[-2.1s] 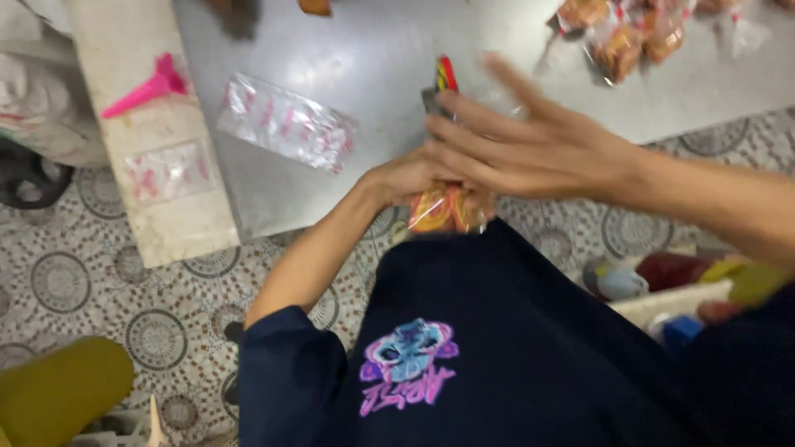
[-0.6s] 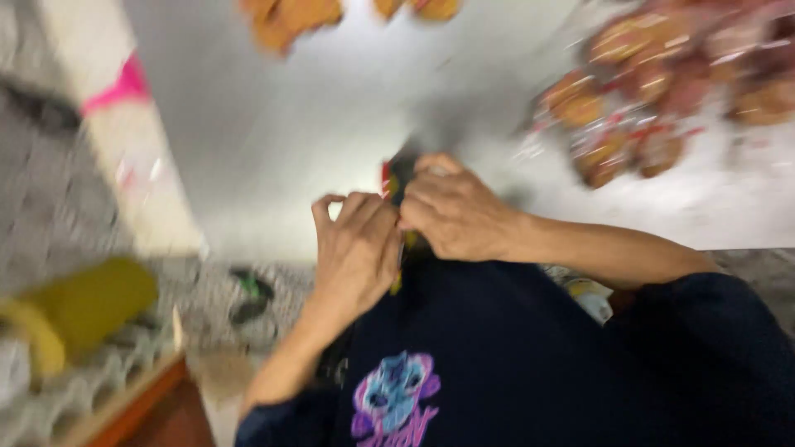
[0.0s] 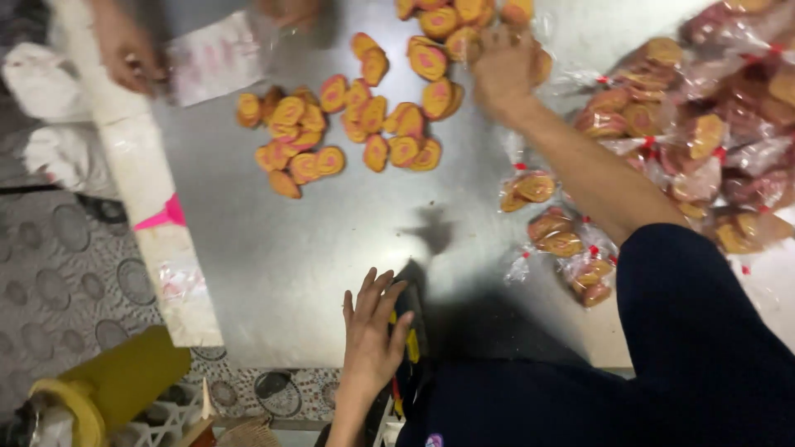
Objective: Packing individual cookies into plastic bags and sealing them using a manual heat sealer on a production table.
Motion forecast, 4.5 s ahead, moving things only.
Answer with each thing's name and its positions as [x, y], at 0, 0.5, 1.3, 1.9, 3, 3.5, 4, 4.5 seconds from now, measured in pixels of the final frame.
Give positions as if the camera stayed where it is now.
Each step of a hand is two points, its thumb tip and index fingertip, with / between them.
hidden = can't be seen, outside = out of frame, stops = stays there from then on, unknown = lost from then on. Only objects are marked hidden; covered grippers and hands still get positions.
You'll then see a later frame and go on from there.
black bag sealer with red tape: [407, 335] [407, 335] [407, 335] [407, 335] [407, 335] [407, 335] [379, 334] [357, 324]
clear bag of swirl cookies: hidden [317, 365] outside outside [382, 419] hidden hidden hidden
stack of plastic bags with pink print: [217, 57] [217, 57] [217, 57] [217, 57] [217, 57] [219, 69] [221, 81] [223, 93]
left hand: [410, 313]/[406, 284] [354, 383]/[297, 271] outside outside [380, 423]/[380, 413] [318, 253]/[317, 239] [239, 173]/[230, 150] [237, 136]/[238, 131]
right hand: [483, 68]/[472, 47] [280, 379]/[287, 356] outside outside [382, 423]/[391, 407] [509, 327]/[512, 304] [376, 350]/[384, 302] [295, 284]/[298, 260]

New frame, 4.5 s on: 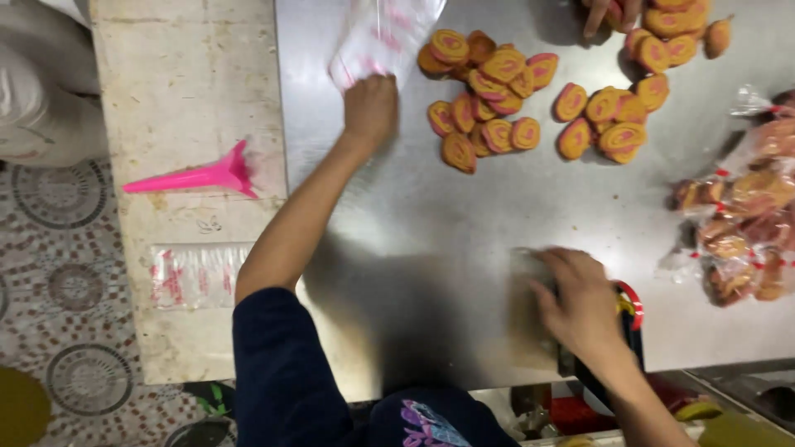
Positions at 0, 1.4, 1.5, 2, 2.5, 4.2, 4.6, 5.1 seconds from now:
stack of plastic bags with pink print: [383, 40] [342, 63] [340, 64] [348, 63] [352, 67] [445, 81] [369, 91] [369, 91]
clear plastic bag: hidden hidden hidden hidden hidden [490, 154] [555, 171] [701, 270]
left hand: [386, 97]/[388, 92] [411, 168]/[381, 82] [401, 181]/[385, 84] [400, 171]/[379, 83] [411, 174]/[382, 84] [496, 166]/[481, 132] [482, 217]/[477, 134] [629, 302]/[609, 305]
right hand: [535, 284]/[539, 254] [413, 133]/[422, 132] [394, 143]/[411, 129] [401, 123]/[412, 129] [423, 159]/[434, 162] [487, 165]/[507, 157] [614, 154]/[602, 172] outside/[792, 251]

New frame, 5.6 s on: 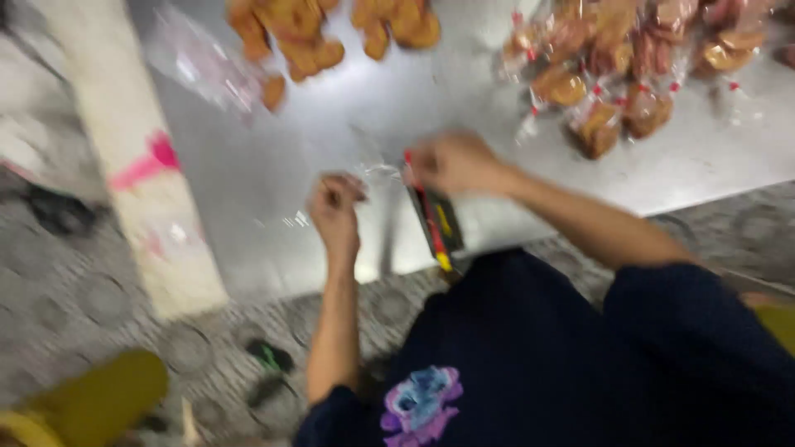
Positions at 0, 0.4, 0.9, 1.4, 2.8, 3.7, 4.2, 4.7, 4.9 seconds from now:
clear plastic bag: [373, 174] [305, 211] [320, 211] [327, 225] [340, 202] [287, 197] [214, 246] [254, 221] [278, 201]
handful of swirl cookies: hidden [410, 17] [450, 69] [457, 83] [444, 67] [358, 203] [295, 254] [332, 228] [334, 222]
left hand: [358, 190]/[348, 206] [316, 228]/[312, 231] [320, 225]/[322, 225] [321, 232]/[319, 223] [339, 191]/[341, 191] [293, 180]/[289, 182] [257, 261]/[263, 260] [295, 237]/[298, 232] [308, 228]/[311, 225]
right hand: [417, 165]/[423, 161] [400, 24]/[397, 8] [454, 79]/[461, 50] [461, 81]/[458, 65] [453, 74]/[439, 49] [350, 232]/[341, 182] [284, 266]/[281, 225] [317, 224]/[326, 217] [327, 220]/[330, 212]

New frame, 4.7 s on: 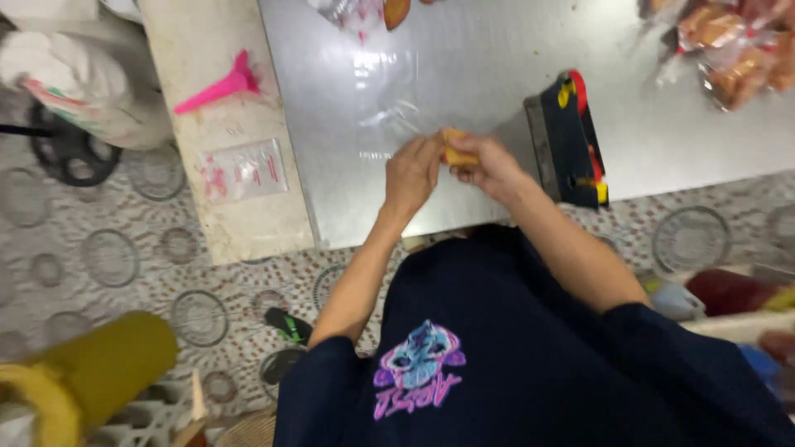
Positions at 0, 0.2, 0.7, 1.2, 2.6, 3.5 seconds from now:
clear plastic bag: [395, 122] [420, 103] [428, 114] [317, 172] [603, 218] [562, 214]
handful of swirl cookies: [457, 148] [453, 145] [404, 162] [314, 194] hidden hidden
left hand: [439, 144]/[443, 139] [450, 138]/[452, 135] [416, 108]/[418, 111] [323, 205]/[317, 90] [587, 222]/[585, 217] [556, 200]/[554, 195]
right hand: [448, 139]/[446, 138] [452, 139]/[446, 136] [449, 131]/[462, 97] [348, 171]/[349, 186] [594, 211]/[604, 211] [582, 178]/[589, 186]

